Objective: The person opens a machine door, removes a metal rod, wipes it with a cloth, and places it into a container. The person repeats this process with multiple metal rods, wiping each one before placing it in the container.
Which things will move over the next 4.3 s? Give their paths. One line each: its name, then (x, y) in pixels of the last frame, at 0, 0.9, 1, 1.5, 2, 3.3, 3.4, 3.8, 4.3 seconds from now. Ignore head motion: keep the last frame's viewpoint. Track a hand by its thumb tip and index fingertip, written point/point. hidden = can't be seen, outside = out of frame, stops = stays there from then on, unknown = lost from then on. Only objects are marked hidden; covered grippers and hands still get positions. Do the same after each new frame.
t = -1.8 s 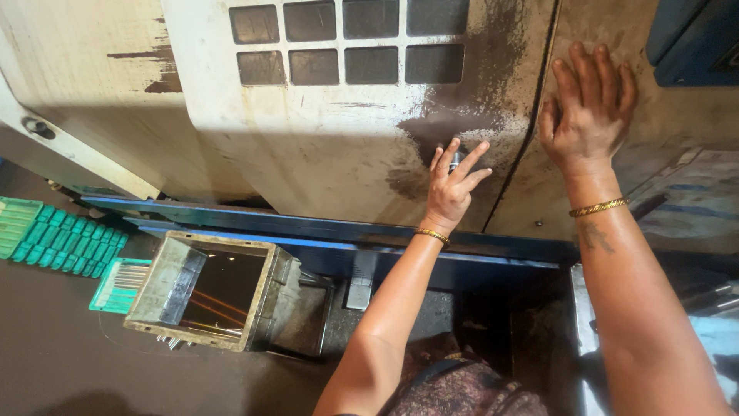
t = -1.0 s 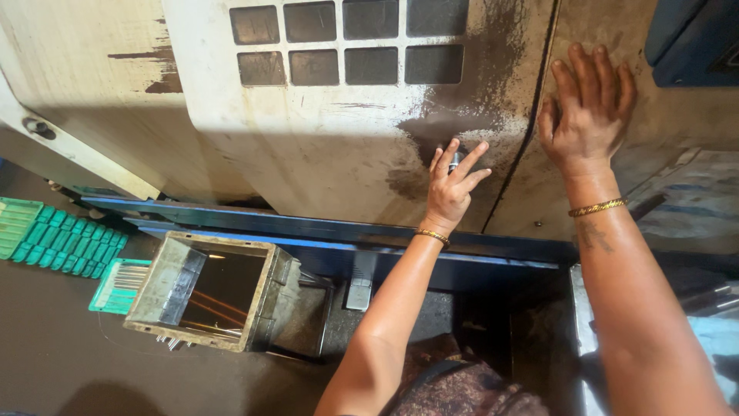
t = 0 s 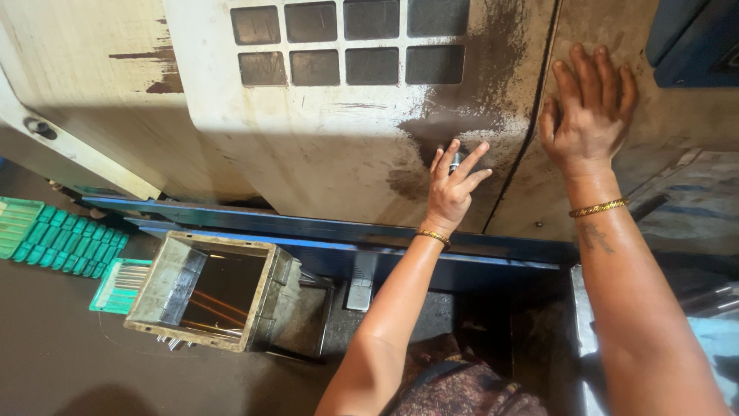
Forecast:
sliding machine door with grid window: (346, 94) (346, 94) (346, 94) (346, 94) (331, 104) (156, 121) (154, 121) (145, 122) (141, 117)
left hand: (469, 172)/(488, 174) (471, 174)/(489, 174) (474, 174)/(489, 173) (470, 176)/(491, 171) (439, 176)/(468, 162) (253, 185)/(232, 153) (252, 189)/(231, 157) (245, 188)/(225, 157) (248, 183)/(227, 153)
right hand: (562, 108)/(564, 78) (563, 110)/(563, 79) (561, 109)/(564, 76) (562, 109)/(566, 75) (573, 118)/(573, 78) (576, 127)/(580, 114) (578, 128)/(581, 120) (589, 139)/(587, 130) (602, 126)/(601, 131)

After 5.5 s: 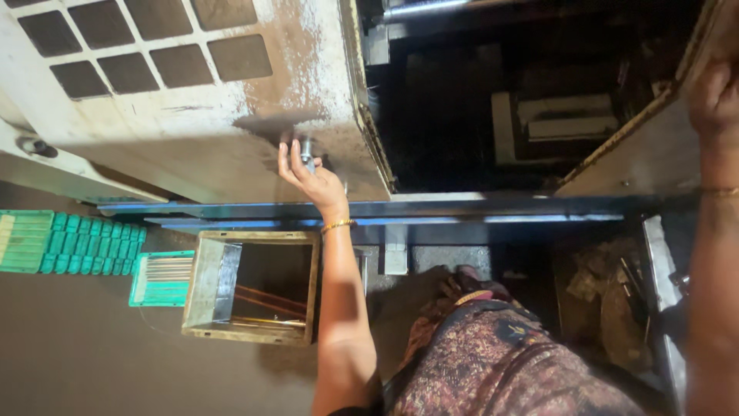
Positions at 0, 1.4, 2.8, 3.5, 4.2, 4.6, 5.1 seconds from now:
shiny metal rod: (439, 7) (489, 3) (486, 181) (534, 262) (634, 269) (643, 320) (722, 313)
left hand: (313, 165)/(295, 140) (320, 167)/(305, 148) (317, 165)/(300, 144) (315, 161)/(292, 135) (388, 231)/(364, 206) (488, 285)/(480, 298) (514, 274)/(507, 270)
right hand: (731, 44)/(732, 21) (488, 2)/(482, 5) (474, 156)/(464, 168) (523, 238)/(513, 240) (638, 262)/(598, 248) (636, 317)/(617, 295) (723, 297)/(726, 292)

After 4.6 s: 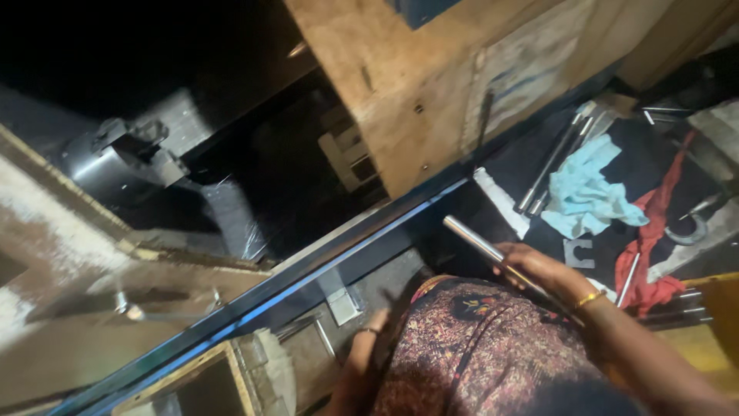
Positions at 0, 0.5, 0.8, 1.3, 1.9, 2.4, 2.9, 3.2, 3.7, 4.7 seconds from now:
shiny metal rod: (508, 263) (568, 216) (593, 188) (586, 187) (605, 193) (605, 193) (605, 193) (605, 193) (605, 193) hidden
dark metal rod with shiny end: (552, 162) (552, 162) (552, 162) (552, 162) (545, 171) (545, 163) (536, 159) (528, 166) (533, 157) (340, 285)
left hand: (399, 299)/(402, 312) (406, 280)/(402, 278) (425, 289)/(426, 287) (412, 302)/(413, 300) (405, 325)/(404, 322) (411, 319)/(412, 319) (400, 330)/(404, 329) (386, 340)/(394, 338) (385, 336)/(390, 333) (340, 346)/(325, 342)
right hand: (501, 264)/(487, 250) (562, 203)/(564, 197) (585, 174)/(596, 170) (572, 178)/(593, 157) (521, 196)/(511, 186) (536, 196)/(510, 187) (518, 181)/(505, 170) (522, 195)/(499, 179) (524, 168)/(524, 154) (336, 296)/(337, 287)

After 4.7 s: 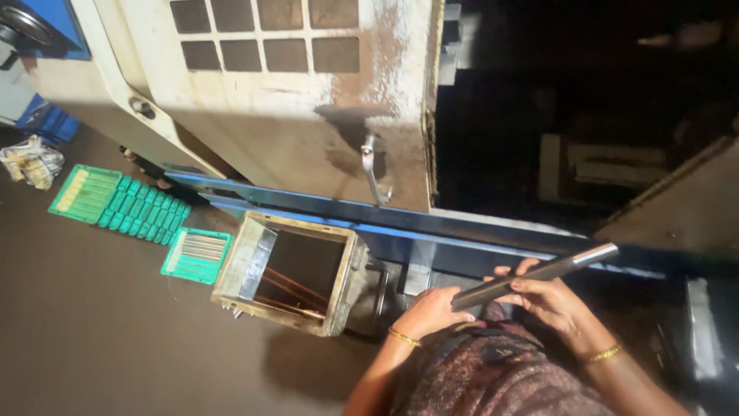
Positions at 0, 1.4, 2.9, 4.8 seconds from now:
dark metal rod with shiny end: (535, 276) (589, 2) outside outside
left hand: (471, 318)/(455, 302) (380, 160)/(379, 137) (377, 145)/(379, 125) (361, 152)/(357, 113)
right hand: (511, 280)/(518, 274) (571, 45)/(585, 34) (568, 46)/(559, 44) unknown

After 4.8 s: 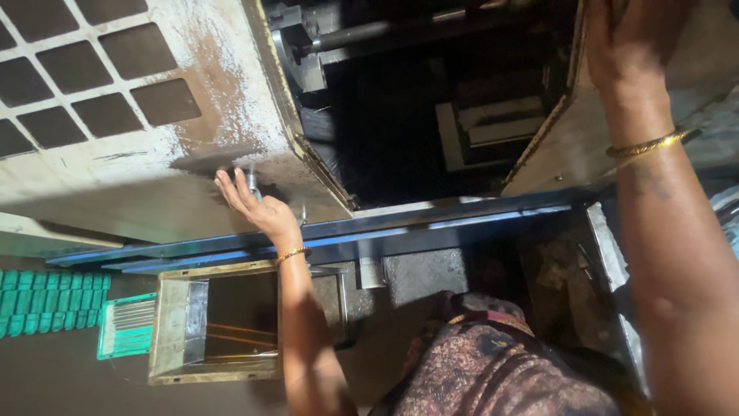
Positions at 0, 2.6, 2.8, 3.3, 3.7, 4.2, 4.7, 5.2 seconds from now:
sliding machine door with grid window: (121, 144) (168, 129) (245, 108) (336, 73) (343, 68) (325, 60) stops
light blue cloth: hidden outside outside outside outside outside outside (676, 254)
left hand: (259, 202)/(235, 168) (305, 172)/(297, 165) (363, 163)/(358, 157) (445, 155)/(441, 144) (446, 152)/(442, 142) (440, 173)/(433, 156) (588, 260)/(578, 243) (560, 245)/(564, 232)

